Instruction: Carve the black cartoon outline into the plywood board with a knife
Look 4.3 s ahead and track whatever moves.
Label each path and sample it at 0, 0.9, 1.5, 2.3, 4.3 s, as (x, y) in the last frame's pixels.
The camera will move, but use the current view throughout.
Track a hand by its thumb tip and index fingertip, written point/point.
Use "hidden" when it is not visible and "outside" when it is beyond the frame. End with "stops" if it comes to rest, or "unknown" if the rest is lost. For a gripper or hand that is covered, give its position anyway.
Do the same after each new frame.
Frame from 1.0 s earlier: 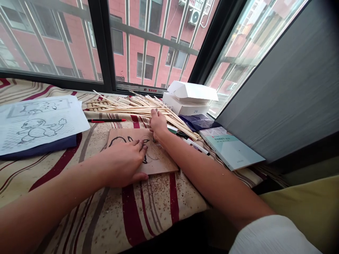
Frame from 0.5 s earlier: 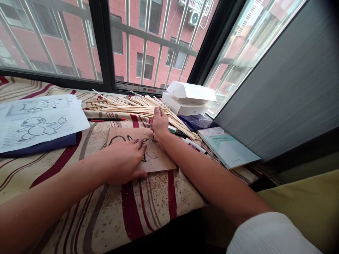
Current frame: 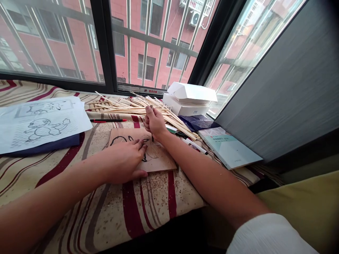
right hand: (147, 106)/(151, 116) (130, 111)/(137, 119) (142, 110)/(146, 116) (140, 105)/(146, 115) (157, 106)/(157, 115)

